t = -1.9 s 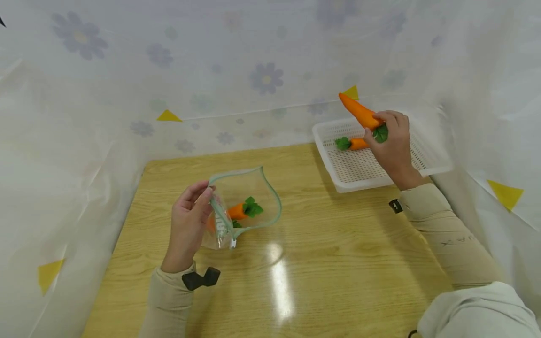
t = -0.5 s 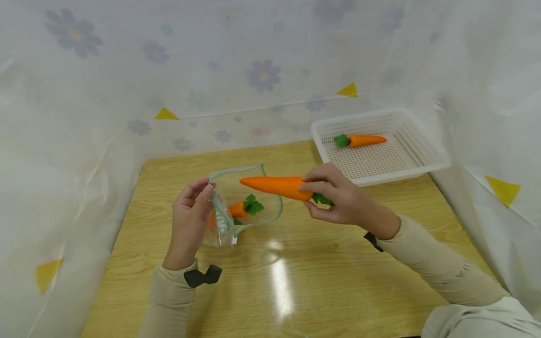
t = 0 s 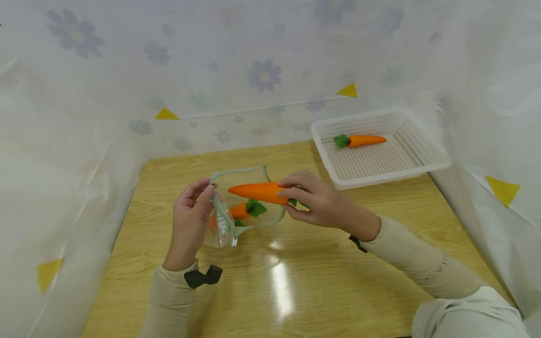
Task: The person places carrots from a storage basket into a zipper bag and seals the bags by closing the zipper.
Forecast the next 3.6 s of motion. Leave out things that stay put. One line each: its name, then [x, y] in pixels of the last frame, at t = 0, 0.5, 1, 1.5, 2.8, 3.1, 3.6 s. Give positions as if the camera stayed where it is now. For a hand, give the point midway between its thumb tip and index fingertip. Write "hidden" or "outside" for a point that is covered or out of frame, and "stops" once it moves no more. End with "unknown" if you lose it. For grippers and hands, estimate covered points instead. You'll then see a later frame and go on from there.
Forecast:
orange toy carrot: [264, 192] [259, 193] [255, 194] [255, 197] [240, 206] stops
orange toy carrot: [239, 211] [242, 214] [243, 215] [244, 214] [242, 221] stops
right hand: [285, 201] [271, 202] [267, 204] [267, 205] [277, 200] [286, 189] [319, 151]

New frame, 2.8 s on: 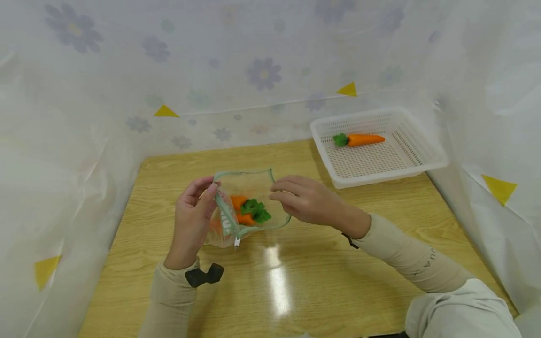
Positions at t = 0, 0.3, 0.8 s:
right hand: [278, 198] [286, 187] [319, 149]

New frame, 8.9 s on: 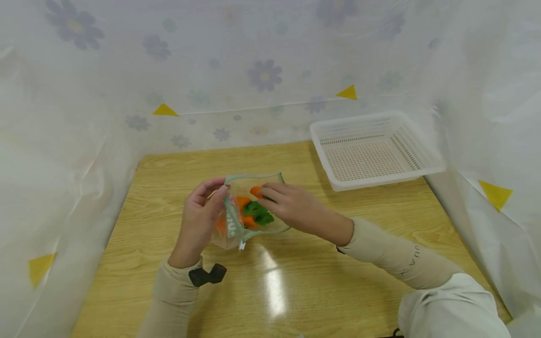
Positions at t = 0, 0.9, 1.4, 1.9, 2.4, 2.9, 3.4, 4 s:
clear zipper bag with green print: [245, 210] [249, 207] [252, 205] [251, 205] [248, 204] [248, 188] [251, 184] [261, 191]
orange toy carrot: [260, 193] [260, 205] [264, 208] [261, 211] [261, 206] hidden hidden hidden
left hand: [227, 185] [224, 178] [223, 174] [225, 172] [222, 174] [204, 209] [199, 192] [199, 169]
right hand: [266, 202] [271, 192] [282, 178] [280, 187] [284, 171] [298, 151] [312, 142] [331, 133]

